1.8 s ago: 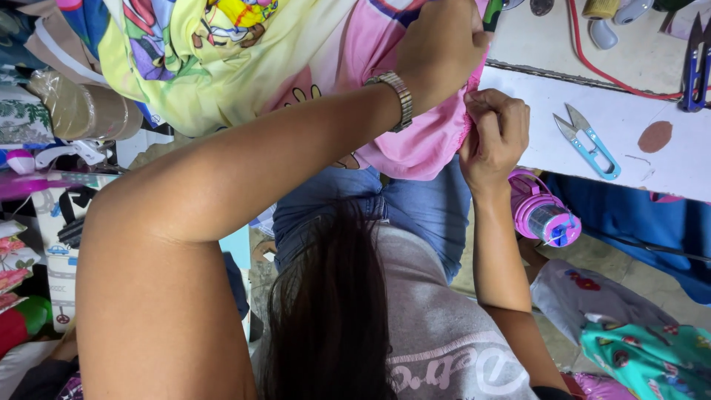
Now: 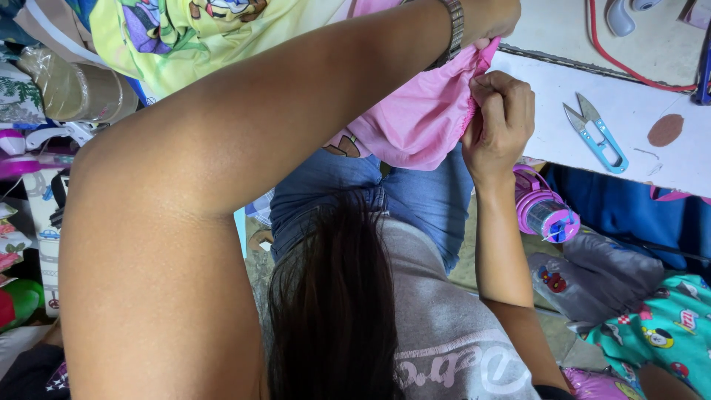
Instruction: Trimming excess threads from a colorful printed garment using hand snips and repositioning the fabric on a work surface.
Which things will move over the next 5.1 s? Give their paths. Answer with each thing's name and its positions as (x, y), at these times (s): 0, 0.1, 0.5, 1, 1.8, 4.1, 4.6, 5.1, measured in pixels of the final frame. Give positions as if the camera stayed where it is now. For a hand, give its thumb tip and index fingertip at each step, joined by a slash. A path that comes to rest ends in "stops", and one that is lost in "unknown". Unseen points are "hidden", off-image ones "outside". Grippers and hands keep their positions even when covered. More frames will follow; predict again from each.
yellow and pink cartoon-print garment: (283, 24) (284, 25) (285, 24) (278, 30) (282, 42) (290, 41) (285, 37) (284, 32)

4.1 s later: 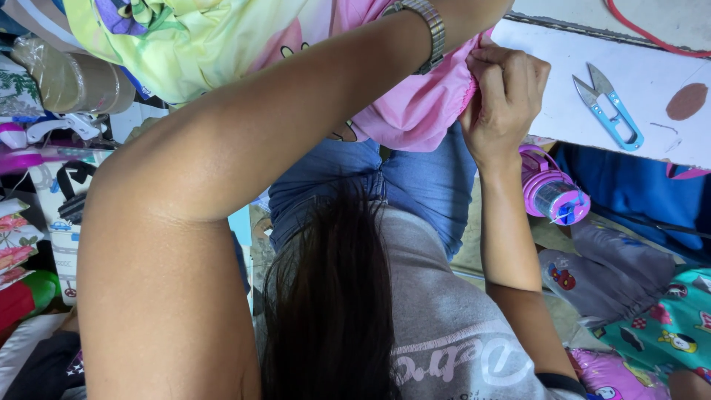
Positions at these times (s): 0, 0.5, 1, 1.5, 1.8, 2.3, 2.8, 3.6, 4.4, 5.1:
yellow and pink cartoon-print garment: (272, 20) (268, 16) (268, 11) outside outside outside outside outside outside outside
right hand: (469, 60)/(473, 66) (463, 62)/(466, 64) (470, 62)/(470, 68) (476, 73)/(475, 69) (486, 70)/(479, 70) (485, 67)/(480, 64) (485, 65)/(483, 68) (501, 66)/(491, 77) (499, 56)/(488, 66) (500, 62)/(487, 67)

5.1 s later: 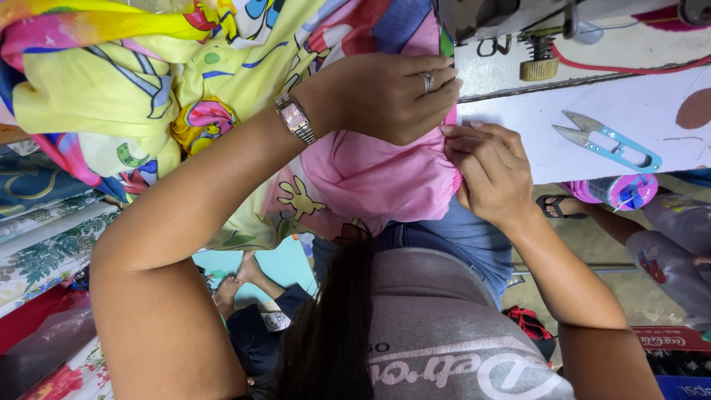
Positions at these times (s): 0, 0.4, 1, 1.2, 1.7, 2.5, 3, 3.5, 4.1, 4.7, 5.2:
yellow and pink cartoon-print garment: (256, 98) (259, 97) (257, 104) (255, 106) (248, 108) (244, 92) (239, 88) (228, 99) (241, 102) stops
left hand: (447, 102)/(449, 89) (449, 121)/(442, 111) (432, 119)/(446, 109) (429, 119)/(448, 112) (425, 117)/(448, 103) (425, 87)/(448, 74) (423, 62)/(442, 50) unknown
right hand: (455, 155)/(448, 153) (450, 169)/(451, 160) (452, 154)/(448, 152) (450, 154)/(445, 148) (445, 151)/(445, 146) (444, 119)/(447, 116) (437, 96)/(446, 91) (439, 100)/(444, 97) (437, 104)/(449, 109) (436, 101)/(446, 96) (435, 89)/(442, 79)

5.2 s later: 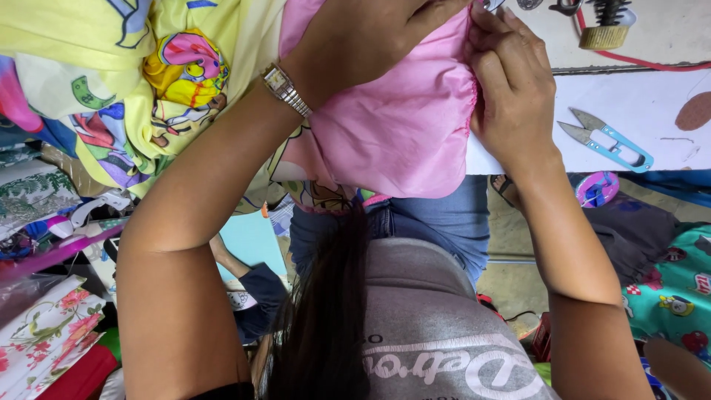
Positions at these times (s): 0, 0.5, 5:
yellow and pink cartoon-print garment: (244, 53) (240, 46) (258, 49)
right hand: (463, 65)/(469, 56) (477, 43)/(476, 37) unknown

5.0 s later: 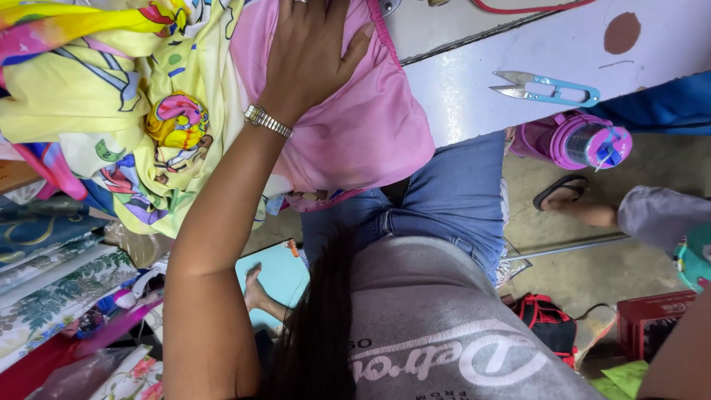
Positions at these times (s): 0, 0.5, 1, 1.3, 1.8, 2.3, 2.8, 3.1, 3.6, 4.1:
yellow and pink cartoon-print garment: (222, 94) (211, 111) (214, 100) (215, 102) (215, 103) (218, 114) stops
light blue thread snips: (547, 89) (547, 89) (547, 89) (547, 89) (547, 89) (547, 89) (519, 102) (484, 96) (382, 53) (378, 53)
left hand: (372, 27)/outside (363, 48)/outside (364, 41)/outside (362, 50)/outside (358, 48)/outside (343, 62)/(347, 33) (345, 34)/(344, 46) (324, 21)/(329, 25) (328, 20)/(330, 25) (341, 20)/(337, 21)

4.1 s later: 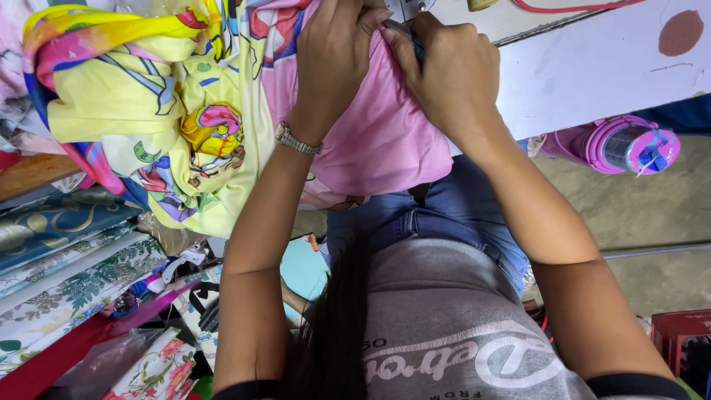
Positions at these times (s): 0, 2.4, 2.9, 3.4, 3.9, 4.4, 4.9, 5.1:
light blue thread snips: (413, 42) hidden hidden (445, 52) (394, 50) (387, 58) (415, 91) (399, 110)
left hand: (378, 8)/(373, 9) (359, 28)/(344, 41) unknown

